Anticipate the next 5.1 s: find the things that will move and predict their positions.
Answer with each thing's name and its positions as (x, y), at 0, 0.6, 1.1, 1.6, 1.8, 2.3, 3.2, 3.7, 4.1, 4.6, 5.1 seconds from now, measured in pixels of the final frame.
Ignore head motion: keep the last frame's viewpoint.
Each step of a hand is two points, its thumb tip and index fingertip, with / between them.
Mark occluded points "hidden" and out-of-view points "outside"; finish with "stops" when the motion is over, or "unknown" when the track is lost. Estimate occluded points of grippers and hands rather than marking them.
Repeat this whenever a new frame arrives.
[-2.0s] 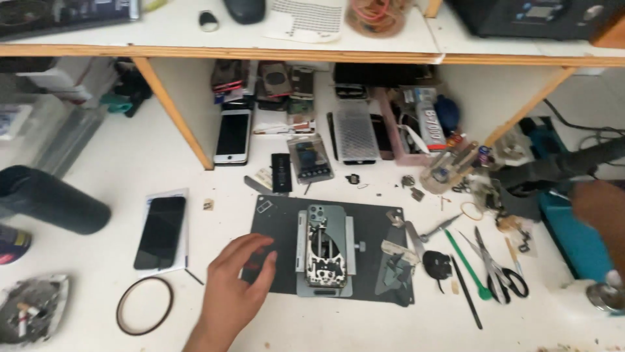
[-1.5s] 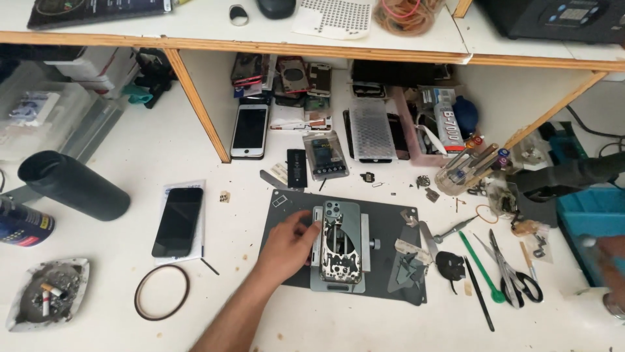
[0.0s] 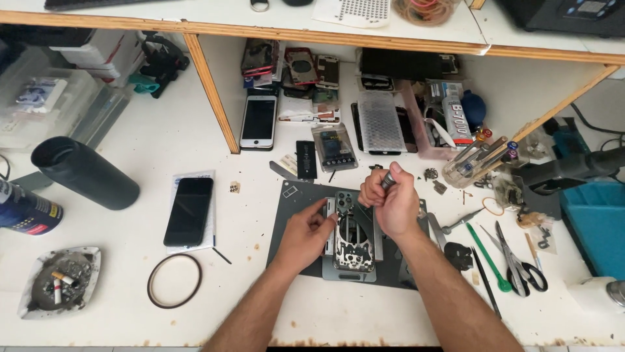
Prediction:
silver metal glass-breaker pen: (385, 183) (378, 183) hidden hidden hidden hidden (407, 171) (532, 226) outside (604, 225) (597, 203)
left hand: (332, 217)/(325, 205) (372, 169)/(365, 153) (408, 162)/(404, 188) (403, 164)/(399, 190) (400, 166)/(398, 191) (397, 165)/(396, 188) (378, 144)/(390, 147) (304, 212)/(304, 202) (297, 212)/(301, 207) (301, 213)/(305, 211) (301, 213)/(304, 212)
right hand: (393, 165)/(384, 195) (382, 167)/(378, 193) (392, 167)/(375, 189) (395, 168)/(378, 187) (395, 169)/(379, 190) (400, 167)/(377, 167) (420, 152)/(403, 184) (538, 219)/(531, 215) outside (616, 240)/outside (624, 212)/(617, 219)

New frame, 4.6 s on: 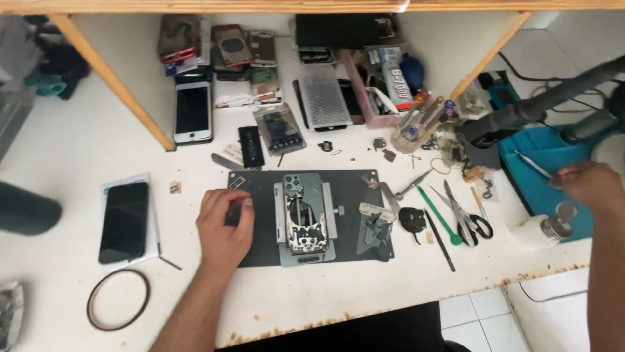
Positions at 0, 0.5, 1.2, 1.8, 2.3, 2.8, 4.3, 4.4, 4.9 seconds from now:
silver metal glass-breaker pen: (536, 166) (529, 147) (532, 148) (528, 152) (523, 175) hidden (530, 137) (530, 134) (526, 129)
left hand: (243, 201)/(248, 199) (244, 201)/(247, 199) (251, 204)/(254, 202) (256, 204)/(257, 197) (257, 205)/(258, 197) (251, 205)/(253, 198) (245, 206)/(248, 195) (250, 207)/(253, 195) (268, 205)/(273, 195)
right hand: (547, 179)/(557, 178) (551, 152)/(547, 159) (536, 166)/(543, 156) (437, 244)/(440, 232) (521, 204)/(527, 188) (503, 195)/(517, 194) (545, 151)/(544, 157) (545, 156)/(544, 158) (432, 201)/(430, 187)

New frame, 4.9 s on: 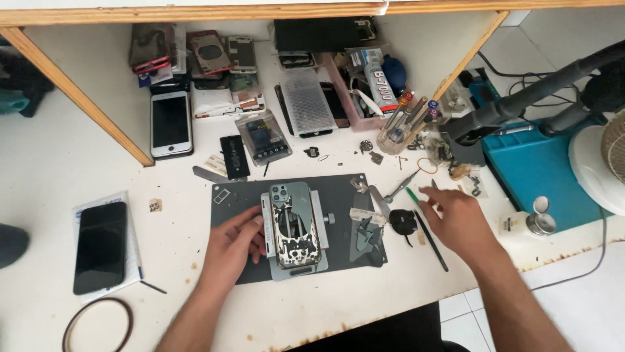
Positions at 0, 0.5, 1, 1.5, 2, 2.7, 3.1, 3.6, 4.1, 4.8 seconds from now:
thin metal scalpel: (446, 212) (445, 210) (458, 188) (346, 226) (343, 229) (362, 229) (375, 223) (410, 202) (391, 207) (336, 220)
left hand: (259, 220)/(264, 207) (266, 222)/(271, 211) (269, 222)/(268, 212) (268, 222)/(262, 207) (310, 237)/(300, 219) (299, 229)/(300, 228) (294, 220)/(295, 217) (326, 236)/(319, 238) (262, 211)/(255, 203) (272, 215)/(266, 203)
right hand: (425, 205)/(423, 191) (449, 214)/(450, 211) (462, 204)/(460, 199) (357, 239)/(348, 221) (348, 234)/(338, 221) (368, 237)/(362, 223) (376, 235)/(374, 222) (383, 223)/(385, 226) (381, 218)/(381, 212) (348, 230)/(338, 217)

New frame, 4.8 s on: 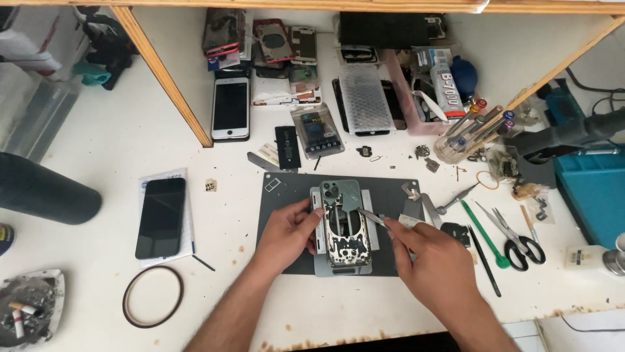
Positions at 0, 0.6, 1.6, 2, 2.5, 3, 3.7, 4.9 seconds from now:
left hand: (321, 211)/(314, 198) (321, 212)/(309, 199) (321, 213)/(319, 199) (321, 213)/(311, 197) (321, 214)/(311, 196) (325, 213)/(325, 188) (305, 203)/(292, 221) unknown

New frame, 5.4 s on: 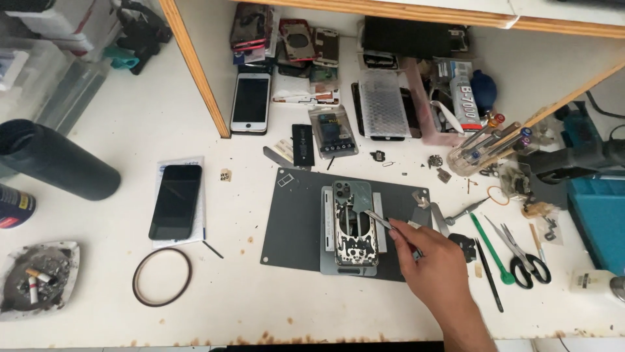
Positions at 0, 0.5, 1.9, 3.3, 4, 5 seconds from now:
right hand: (396, 237)/(393, 223) (393, 242)/(390, 228) (404, 244)/(393, 229) (412, 239)/(397, 225) (408, 234)/(397, 225) (404, 229)/(393, 217)

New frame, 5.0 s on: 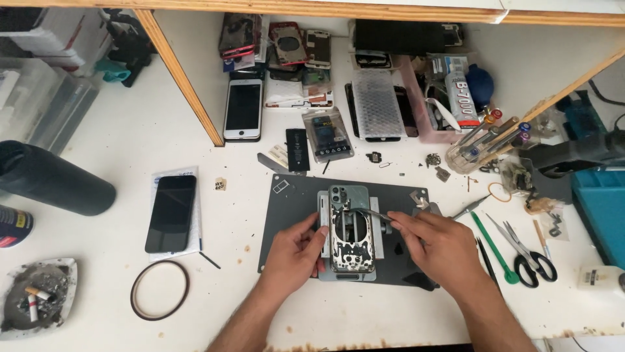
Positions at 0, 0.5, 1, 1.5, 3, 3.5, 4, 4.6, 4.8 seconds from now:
thin metal scalpel: (383, 217) (383, 214) (378, 213) (373, 209) (431, 242) (400, 226) (381, 224) (374, 221) (372, 218)
left hand: (325, 230)/(319, 212) (325, 228)/(319, 211) (325, 227)/(329, 214) (326, 227)/(332, 216) (324, 227)/(322, 213) (327, 226)/(326, 211) stops
right hand: (402, 226)/(389, 214) (393, 223)/(388, 213) (388, 223)/(385, 210) (359, 217)/(358, 194) (438, 251)/(427, 240) (412, 242)/(406, 224) (395, 238)/(387, 222) (398, 239)/(383, 222) (390, 238)/(383, 222)

